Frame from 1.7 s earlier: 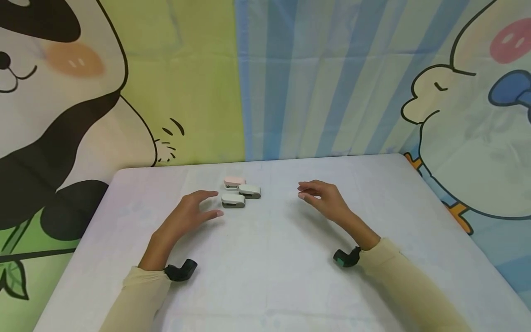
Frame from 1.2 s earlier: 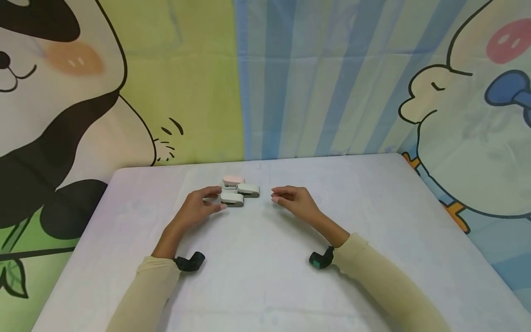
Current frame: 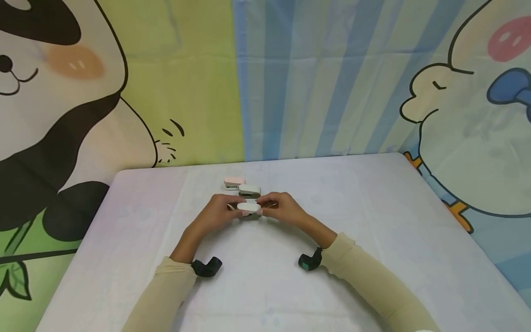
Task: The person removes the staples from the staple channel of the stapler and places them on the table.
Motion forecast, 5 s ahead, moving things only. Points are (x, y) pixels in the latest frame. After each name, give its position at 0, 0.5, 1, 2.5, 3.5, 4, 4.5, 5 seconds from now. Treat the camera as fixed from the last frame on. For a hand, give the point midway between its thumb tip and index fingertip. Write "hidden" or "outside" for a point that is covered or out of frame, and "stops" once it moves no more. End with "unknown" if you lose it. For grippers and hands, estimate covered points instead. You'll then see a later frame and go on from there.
white mini stapler: (249, 209) (258, 220) (266, 238) (267, 239) (268, 240) (270, 241) (274, 242) (276, 242)
left hand: (244, 209) (253, 224) (261, 241) (260, 245) stops
right hand: (256, 208) (262, 222) (270, 241) (260, 240) (261, 239) (270, 239) (286, 239) (287, 242)

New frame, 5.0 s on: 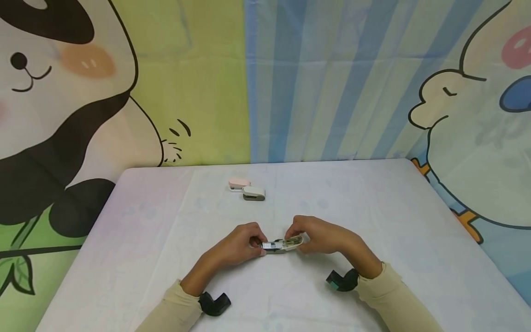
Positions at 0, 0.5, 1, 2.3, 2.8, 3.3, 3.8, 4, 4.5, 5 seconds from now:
white mini stapler: (280, 245) (275, 246) (268, 249) (267, 247) (265, 247) (267, 247) (265, 247) (266, 246) (265, 247) (275, 245)
right hand: (291, 246) (274, 242) (269, 248) (265, 246) (266, 247) (269, 248) (267, 247) (265, 245) (264, 245) (271, 228)

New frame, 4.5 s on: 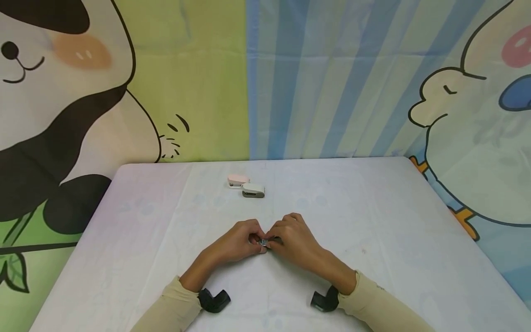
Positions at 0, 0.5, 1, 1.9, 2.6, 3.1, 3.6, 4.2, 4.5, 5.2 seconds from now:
white mini stapler: (265, 244) (275, 243) (279, 242) (279, 242) (278, 242) (278, 242) (278, 242) (281, 242) stops
small silver strip of staples: hidden (272, 225) (288, 207) (281, 187) stops
right hand: (264, 243) (271, 226) (288, 208) (281, 187) (279, 187) (280, 188) (282, 204) (297, 239) (297, 239) (300, 237)

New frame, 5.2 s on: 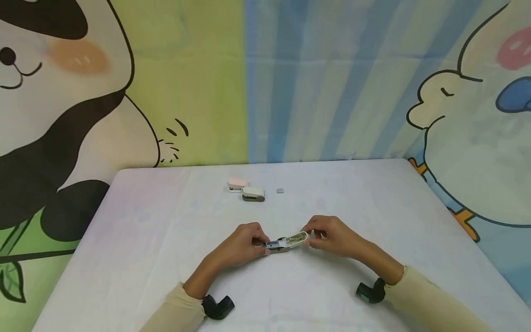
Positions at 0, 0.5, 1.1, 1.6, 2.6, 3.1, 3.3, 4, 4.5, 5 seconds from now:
white mini stapler: (285, 243) (290, 226) (314, 203) (325, 193) (330, 190) (325, 190) stops
left hand: (268, 250) (273, 231) (298, 208) (308, 196) (314, 192) (306, 186) (301, 182) (262, 177) (247, 184) (248, 190)
right hand: (302, 240) (306, 221) (329, 200) (339, 189) (343, 186) (339, 176) (332, 172) (292, 174) (270, 185) (259, 191)

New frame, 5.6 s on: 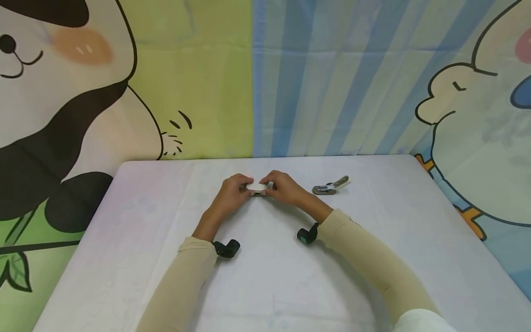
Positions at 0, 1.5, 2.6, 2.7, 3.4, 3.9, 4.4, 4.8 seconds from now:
white mini stapler: (257, 189) (273, 218) (277, 237) (277, 237) (272, 236) stops
left hand: (250, 187) (267, 218) (271, 237) (271, 238) (266, 244) stops
right hand: (258, 189) (276, 220) (279, 240) (277, 240) (261, 242) stops

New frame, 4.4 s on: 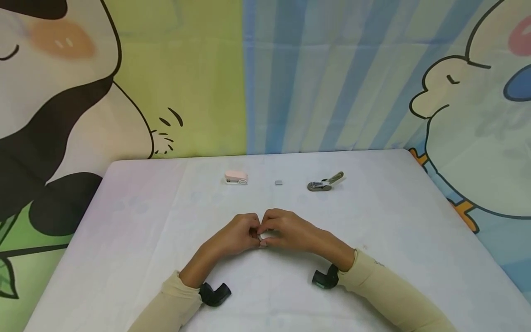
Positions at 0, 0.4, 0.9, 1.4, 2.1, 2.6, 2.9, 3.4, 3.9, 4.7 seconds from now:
white mini stapler: (267, 235) (267, 236) (274, 237) (278, 236) (282, 238) (281, 239) (277, 239) (269, 241) stops
right hand: (258, 241) (258, 240) (274, 232) (284, 232) (301, 237) (294, 232) (278, 231) (270, 242) (269, 241) (266, 239)

